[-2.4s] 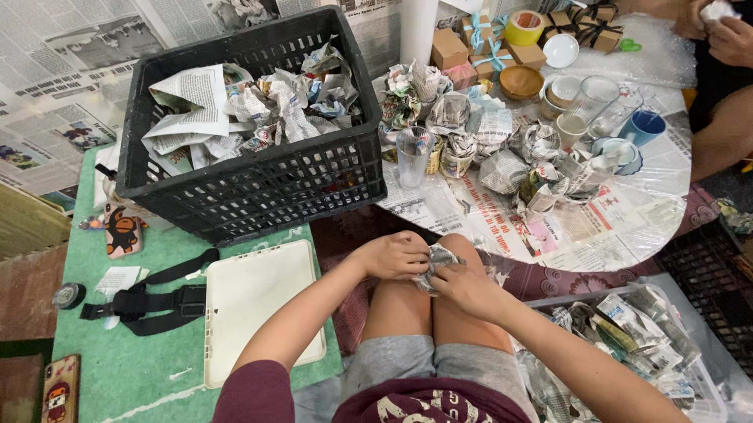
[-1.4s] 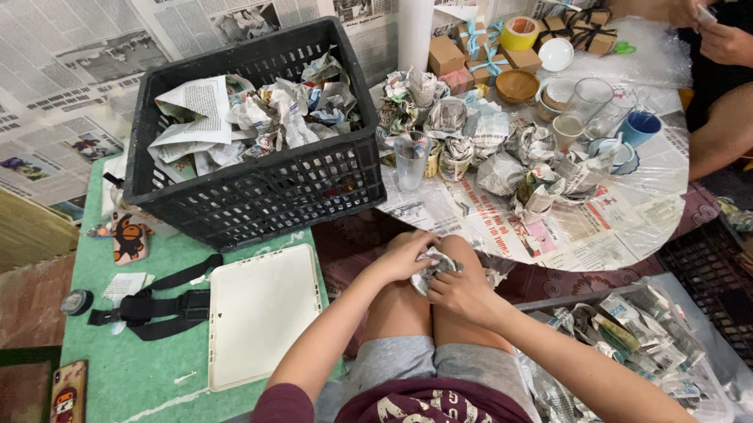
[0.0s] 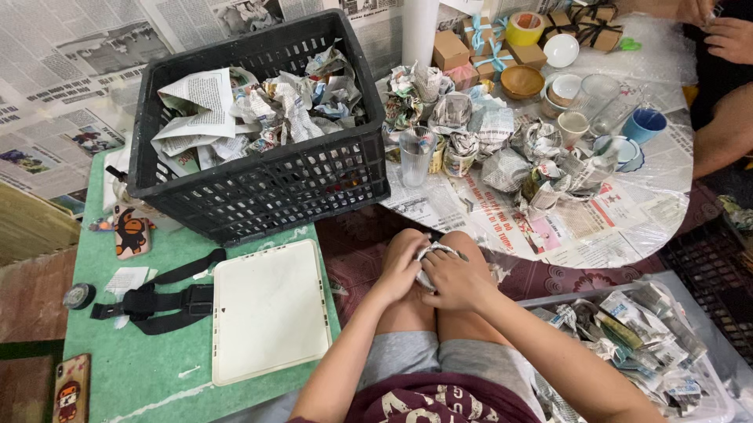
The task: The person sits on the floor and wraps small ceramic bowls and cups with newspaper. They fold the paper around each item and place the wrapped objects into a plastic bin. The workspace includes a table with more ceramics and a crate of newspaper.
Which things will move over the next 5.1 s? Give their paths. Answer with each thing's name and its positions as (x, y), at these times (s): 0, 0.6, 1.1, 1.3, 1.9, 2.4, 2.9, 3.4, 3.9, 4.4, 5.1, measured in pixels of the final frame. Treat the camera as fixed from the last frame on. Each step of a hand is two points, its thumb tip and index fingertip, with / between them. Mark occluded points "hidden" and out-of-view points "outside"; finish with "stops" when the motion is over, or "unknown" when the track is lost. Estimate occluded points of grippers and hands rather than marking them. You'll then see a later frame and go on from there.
left hand: (418, 260)/(428, 236) (424, 268)/(426, 232) (428, 293)/(430, 266) (431, 291)/(428, 260) (434, 293)/(432, 254) (441, 296)/(447, 257) (434, 289)/(435, 265) (434, 287)/(435, 263) (436, 277)/(434, 272) (439, 275)/(438, 271) (432, 269)/(437, 265)
right hand: (424, 295)/(426, 264) (442, 298)/(436, 276) (448, 293)/(440, 281) (445, 291)/(440, 281) (445, 287)/(439, 271) (472, 268)/(472, 250) (454, 269)/(455, 252) (451, 255)/(449, 243) (451, 261)/(448, 248) (454, 262)/(447, 249) (420, 286)/(449, 241)

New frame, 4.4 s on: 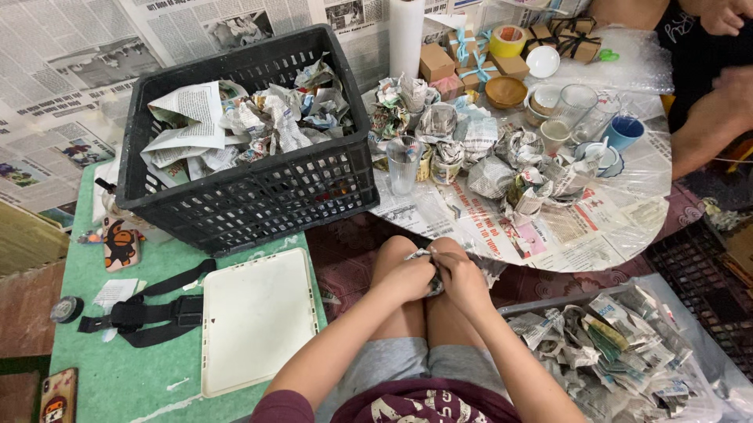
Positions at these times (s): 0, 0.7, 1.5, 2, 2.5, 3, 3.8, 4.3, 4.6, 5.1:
newspaper-wrapped cup: (427, 269) (427, 268) (421, 262) (413, 254) (409, 242) (402, 225) (410, 217) (479, 221) (584, 205) (560, 176)
left hand: (428, 281)/(427, 278) (421, 276)/(425, 272) (408, 261)/(403, 243) (400, 258)/(385, 230) (399, 252)/(390, 219) (398, 240)/(381, 207) (406, 225)/(401, 196) (449, 220)/(450, 201) (475, 225)/(478, 216) (509, 221)/(497, 201)
right hand: (441, 268)/(434, 255) (409, 292)/(436, 248) (406, 281)/(434, 237) (402, 277)/(426, 231) (404, 265)/(423, 220) (402, 250)/(412, 205) (413, 245)/(413, 198) (465, 239)/(495, 196) (552, 212)/(605, 187) (545, 184)/(580, 162)

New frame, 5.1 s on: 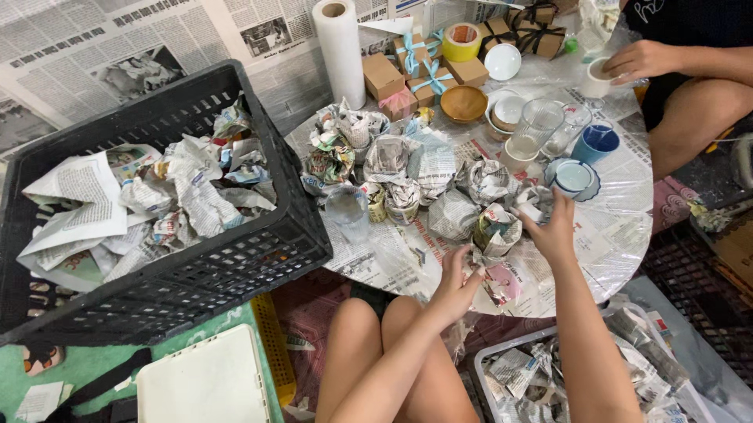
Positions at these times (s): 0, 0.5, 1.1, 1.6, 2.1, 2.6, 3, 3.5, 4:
small white cup with blue trim: (572, 177) (572, 177) (584, 162) (451, 244) (408, 249) (408, 246) (414, 244) stops
left hand: (481, 271)/(466, 245) (505, 266)/(494, 230) (499, 261)/(499, 236) (427, 251)/(433, 232) (395, 247)/(393, 238) (402, 251)/(388, 233) (477, 307)/(480, 286) (526, 391)/(519, 377) (527, 379)/(512, 346)
right hand: (519, 214)/(556, 187) (566, 202)/(571, 184) (572, 181)/(573, 175) (456, 279)/(452, 265) (406, 267)/(421, 235) (413, 267)/(428, 236) (556, 334)/(560, 325) (521, 398)/(535, 363) (580, 378)/(584, 371)

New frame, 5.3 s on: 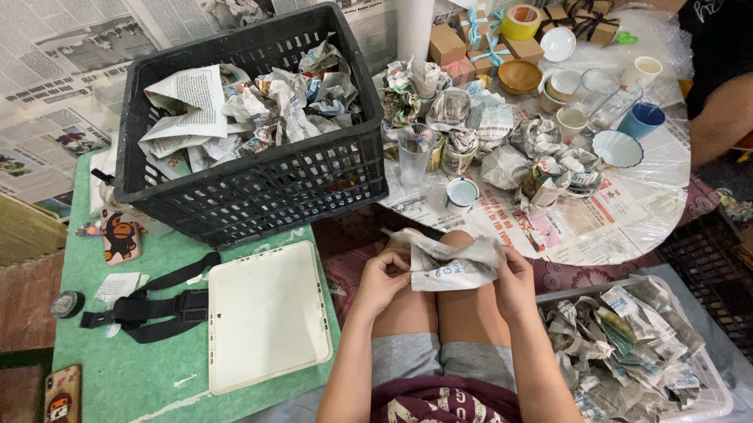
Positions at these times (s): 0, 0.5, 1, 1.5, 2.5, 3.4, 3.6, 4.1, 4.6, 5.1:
small white cup with blue trim: (461, 194) (461, 194) (461, 194) (457, 208) (445, 243) (427, 252) (424, 251) (425, 242) (419, 252) hidden
newspaper sheet with blue lettering: (451, 261) (464, 266) (441, 265) (433, 252) (426, 278) (417, 277) (411, 267) (425, 248) (428, 258) (436, 251)
left hand: (416, 275)/(406, 273) (406, 259)/(399, 247) (473, 282)/(463, 251) (469, 271)/(459, 238) (462, 289)/(462, 271) (381, 259)/(379, 264) (388, 259)/(391, 263) (413, 272)/(415, 256) (424, 276)/(424, 247) (428, 259)/(419, 238)
right hand: (493, 251)/(488, 246) (521, 251)/(522, 248) (491, 257)/(494, 246) (473, 209)/(471, 192) (454, 262)/(458, 253) (434, 274)/(437, 233) (429, 273)/(429, 229) (438, 271)/(428, 233) (444, 275)/(431, 242) (453, 297)/(461, 249)

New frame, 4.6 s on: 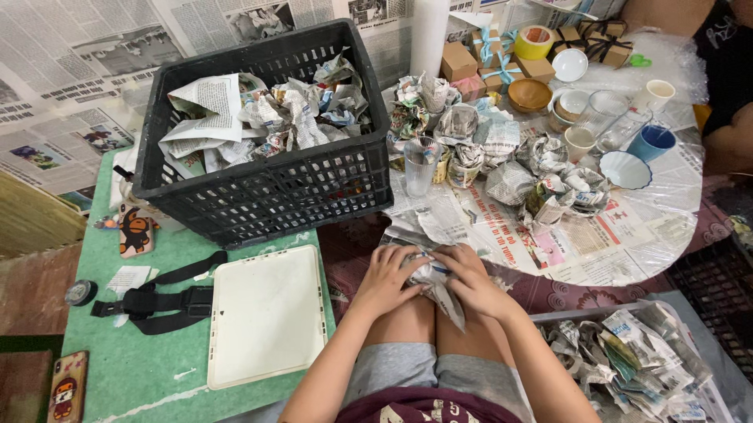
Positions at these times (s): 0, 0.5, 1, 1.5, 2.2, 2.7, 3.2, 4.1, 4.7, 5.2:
newspaper sheet with blue lettering: (431, 268) (439, 261) (429, 259) (419, 249) (420, 252) (408, 254) (413, 255) (405, 263) (416, 269) (406, 261)
left hand: (425, 285)/(427, 257) (431, 268)/(423, 247) (417, 264)/(410, 246) (422, 268)/(417, 250) (421, 265)/(418, 246) (415, 260)/(407, 243) (420, 273)/(411, 247) (404, 258)/(400, 250) (411, 255)/(406, 251) (369, 269)/(356, 259)
right hand: (445, 286)/(434, 252) (453, 308)/(464, 260) (450, 292)/(476, 262) (462, 269)/(459, 265) (450, 262)/(459, 252) (424, 270)/(423, 249) (426, 267)/(426, 248) (411, 290)/(416, 253) (417, 290)/(422, 250) (420, 290)/(426, 245)

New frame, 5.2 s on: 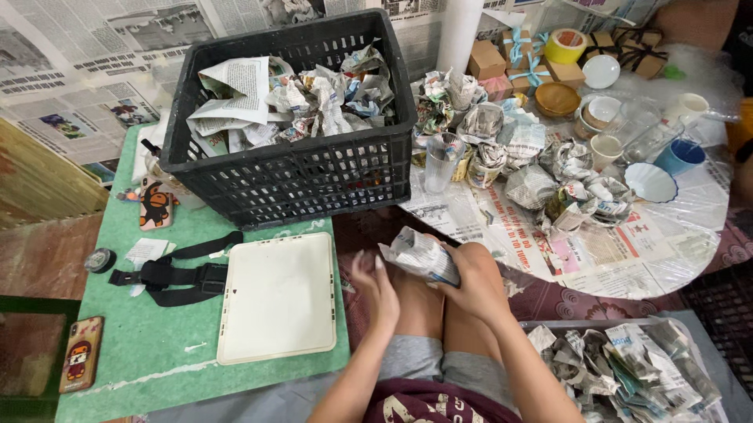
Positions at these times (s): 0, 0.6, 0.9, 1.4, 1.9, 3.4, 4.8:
left hand: (384, 262)/(371, 252) (437, 278)/(418, 234) (443, 282)/(422, 239) (440, 274)/(417, 235) (441, 280)/(429, 246) (444, 285)/(422, 241) (447, 280)/(422, 239)
right hand: (435, 287)/(444, 243) (424, 280)/(436, 250) (436, 296)/(444, 252) (428, 268)/(431, 255) (432, 271)/(439, 254) (437, 273)/(435, 274) (439, 266)/(435, 265)

